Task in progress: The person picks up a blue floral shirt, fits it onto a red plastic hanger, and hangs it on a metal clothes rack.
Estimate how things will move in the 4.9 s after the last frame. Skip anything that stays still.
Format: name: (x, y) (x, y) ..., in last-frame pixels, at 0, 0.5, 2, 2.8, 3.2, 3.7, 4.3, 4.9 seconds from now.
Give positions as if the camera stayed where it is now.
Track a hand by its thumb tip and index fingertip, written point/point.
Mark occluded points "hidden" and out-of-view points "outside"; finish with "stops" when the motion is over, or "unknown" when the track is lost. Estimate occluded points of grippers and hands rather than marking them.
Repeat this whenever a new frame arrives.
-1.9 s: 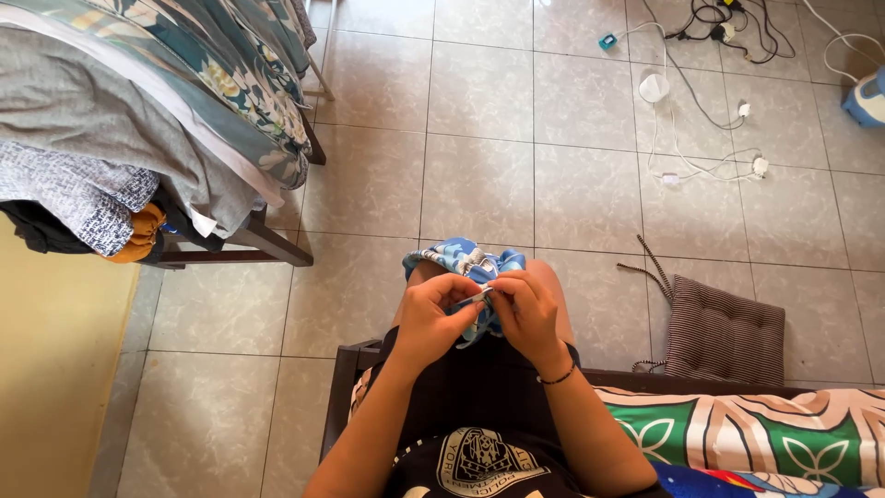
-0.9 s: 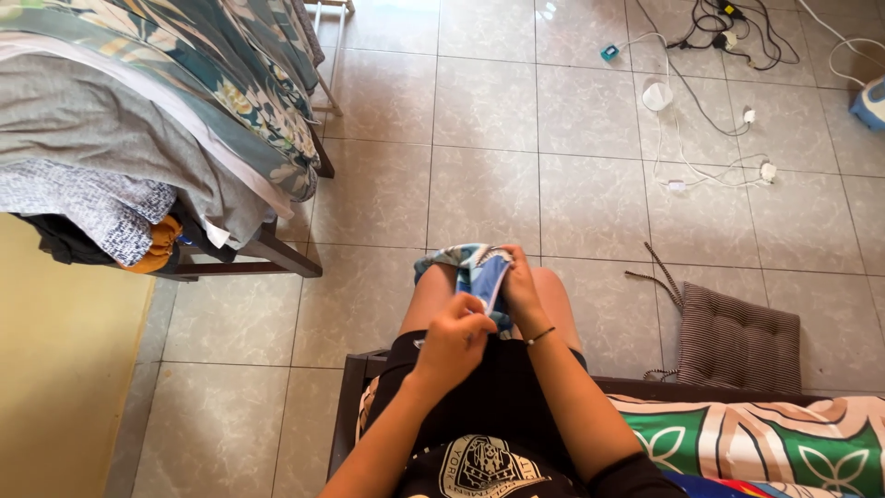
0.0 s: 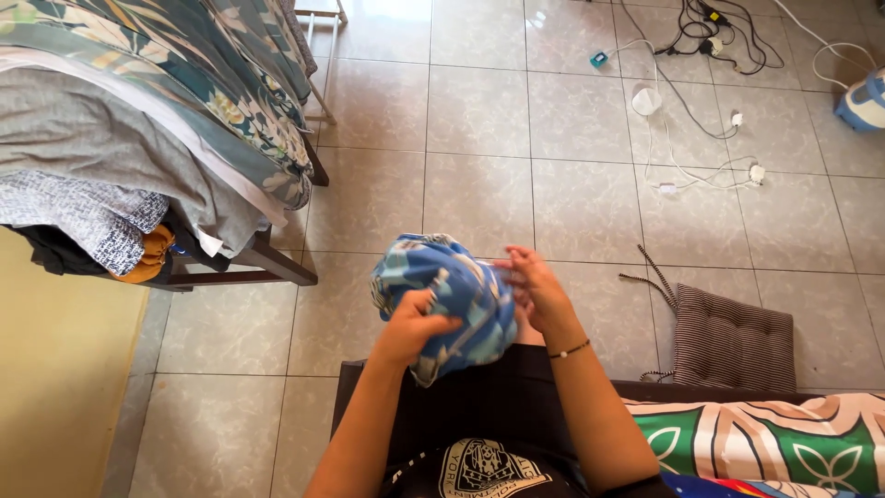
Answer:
blue floral shirt: (449, 302) (461, 319) (459, 335) (460, 330) (465, 322) (475, 326) (469, 309) (468, 240)
left hand: (469, 323)/(464, 319) (455, 269)/(447, 279) (429, 286)/(435, 274) (395, 295)/(402, 277) (413, 302)/(419, 292) (470, 308)/(461, 292) (415, 270)/(425, 275) (390, 154)/(401, 170)
right hand: (511, 250)/(507, 249) (480, 295)/(486, 236) (485, 292)/(506, 265) (576, 251)/(557, 264) (553, 240)/(537, 240) (530, 248)/(536, 235) (549, 219)/(553, 227) (572, 181)/(555, 176)

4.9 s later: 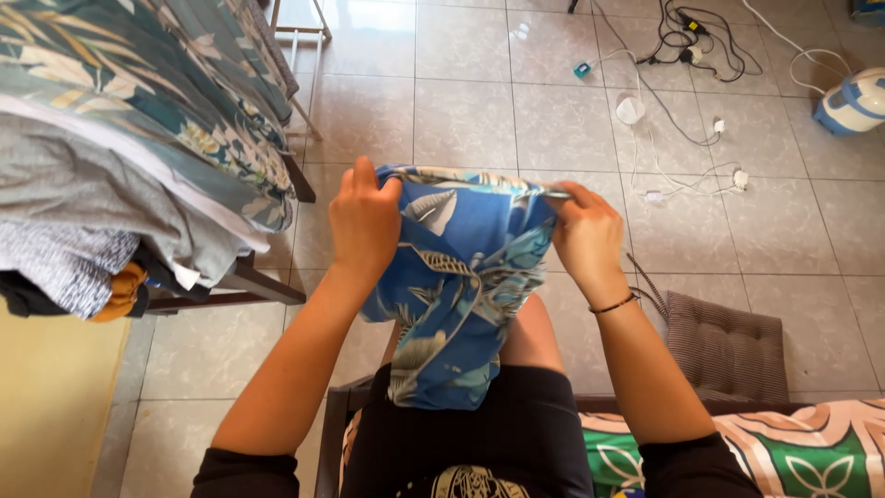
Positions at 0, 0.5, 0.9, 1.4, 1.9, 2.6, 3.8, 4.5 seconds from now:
blue floral shirt: (456, 270) (471, 202) (481, 140) (471, 52) (438, 4) outside outside outside
left hand: (375, 186)/(386, 203) (411, 130)/(411, 141) (423, 118)/(424, 125) (390, 30)/(395, 29) outside outside outside outside
right hand: (560, 208)/(542, 204) (559, 165)/(543, 161) (555, 137)/(539, 109) (558, 41)/(544, 26) outside outside outside outside

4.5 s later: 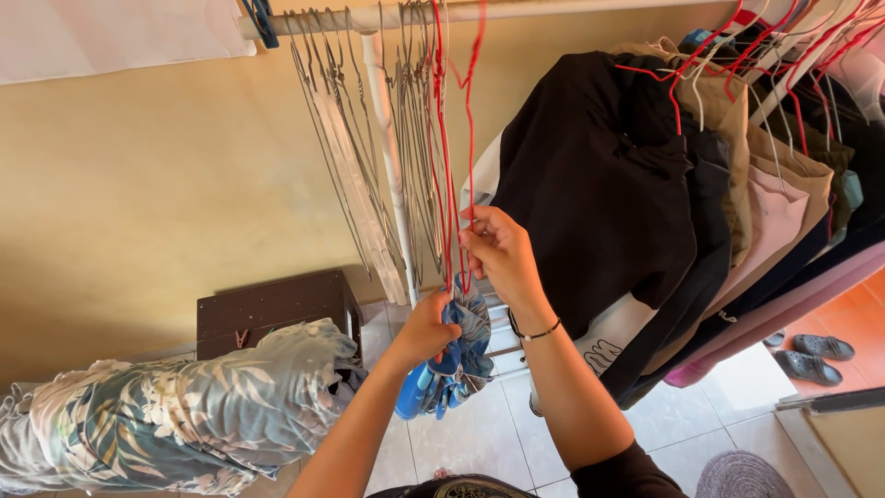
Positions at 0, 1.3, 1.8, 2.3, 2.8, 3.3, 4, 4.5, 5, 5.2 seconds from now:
blue floral shirt: (449, 362) (488, 382) (504, 367) (500, 383) (490, 394) (472, 386) (436, 422) (418, 466) outside outside
red hanger: (469, 159) (575, 335) (552, 345) (534, 349) (517, 342) (477, 353) (407, 394) (374, 425) (422, 485) (501, 489)
left hand: (454, 329)/(452, 291) (492, 362)/(502, 323) (441, 346)/(466, 322) (494, 372)/(521, 345) (486, 345)/(479, 341) (454, 357)/(453, 349) (384, 390)/(380, 380) (348, 413)/(344, 399) (388, 455)/(385, 423) (468, 454)/(464, 427)
right hand: (462, 236)/(460, 216) (602, 325)/(597, 361) (569, 336)/(582, 359) (541, 330)/(539, 327) (531, 367)/(538, 323) (591, 372)/(594, 364) (544, 450)/(549, 398) outside outside outside

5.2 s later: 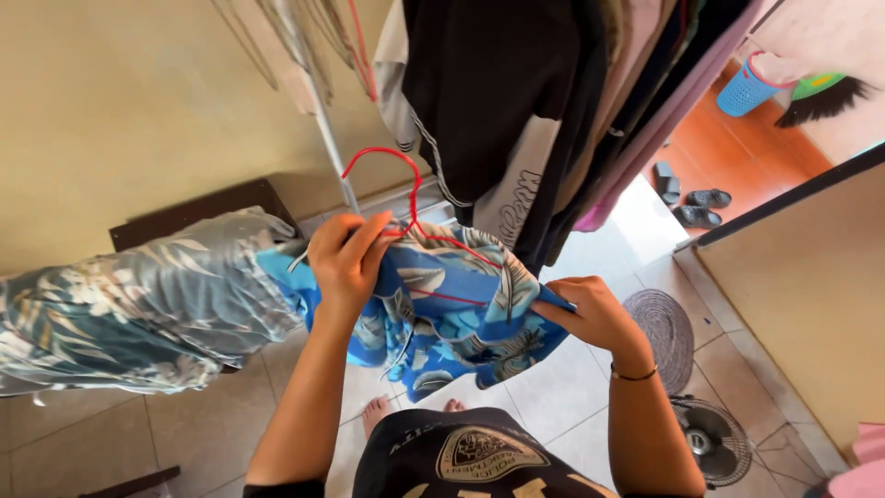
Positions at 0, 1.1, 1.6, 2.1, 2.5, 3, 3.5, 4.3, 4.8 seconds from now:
blue floral shirt: (429, 304) (477, 184) (445, 57) (451, 71) (445, 85) (431, 82) (429, 79) (433, 68) (424, 63)
red hanger: (422, 242) (543, 60) outside outside outside outside outside stops
left hand: (393, 234)/(388, 217) (494, 119)/(465, 93) outside outside outside outside outside (530, 43)/(473, 13) (523, 90)/(482, 64)
right hand: (536, 307)/(546, 311) (589, 171)/(621, 204) outside/(544, 35) outside/(535, 31) (521, 15)/(528, 46) (510, 28)/(506, 25) (511, 22)/(510, 16) (523, 38)/(528, 23) (513, 119)/(515, 101)

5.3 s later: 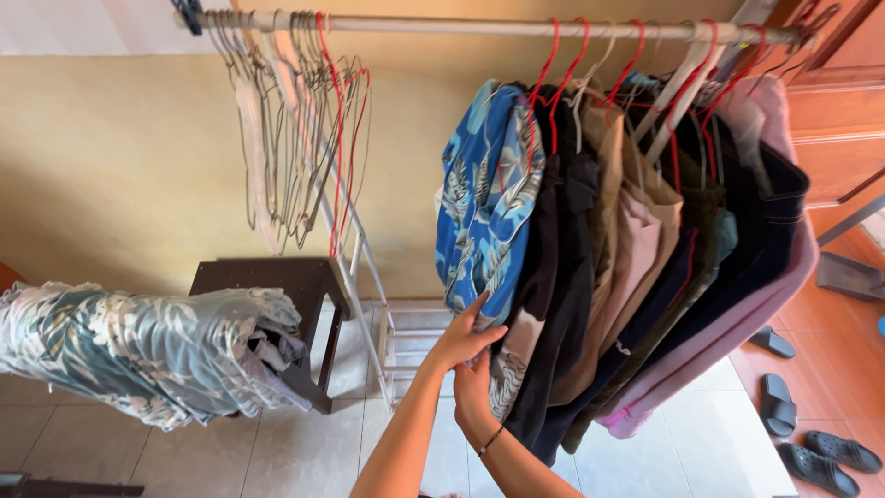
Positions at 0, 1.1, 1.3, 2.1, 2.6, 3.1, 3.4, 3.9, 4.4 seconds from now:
blue floral shirt: (484, 208) (518, 276) stops
grey-green floral garment: (152, 349) (152, 349) (152, 349) (152, 349) (148, 341) (159, 342) (176, 339) (153, 336) (173, 339)
left hand: (505, 326)/(488, 291) (254, 364)/(244, 343) (219, 351)/(203, 329) (159, 315)/(154, 321) (114, 312)/(104, 329) (95, 323)/(99, 327) (86, 326)/(92, 329) (110, 341)/(113, 321) (137, 341)/(142, 338)
right hand: (455, 360)/(477, 330) (253, 387)/(271, 362) (224, 368)/(231, 339) (136, 331)/(148, 314) (136, 318)/(151, 311) (191, 316)/(198, 314) (262, 321)/(263, 307) (166, 329)/(185, 313) (173, 357)/(172, 340)

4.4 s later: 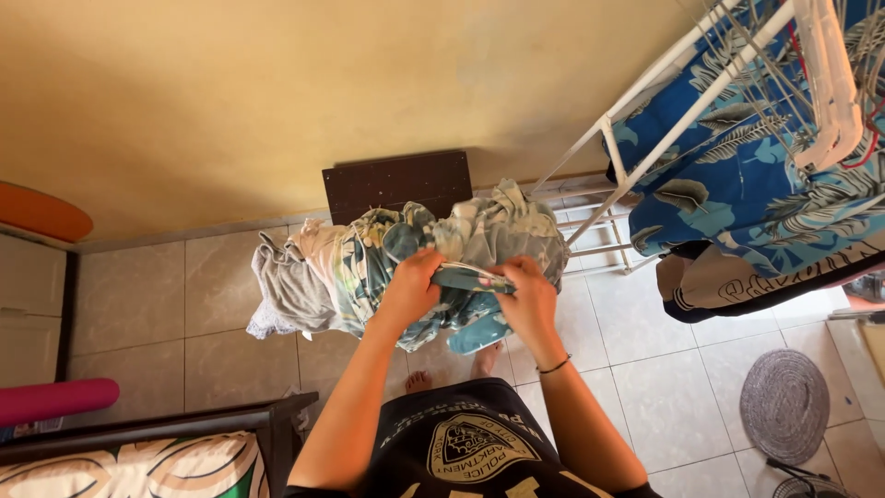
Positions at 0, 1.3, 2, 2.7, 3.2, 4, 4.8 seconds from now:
grey-green floral garment: (467, 270) (517, 248) (526, 244) (523, 241) (526, 244) (529, 236) (532, 226)
left hand: (434, 277)/(444, 274) (508, 218)/(506, 206) (521, 224)/(524, 220) (544, 233)/(544, 221) (521, 222)/(522, 217) (529, 203)/(522, 179) (513, 210)/(512, 162)
right hand: (493, 289)/(489, 272) (579, 217)/(571, 217) (579, 184)/(556, 198) (569, 186)/(545, 196) (563, 196)/(546, 203) (549, 211)/(545, 203) (609, 211)/(595, 190)

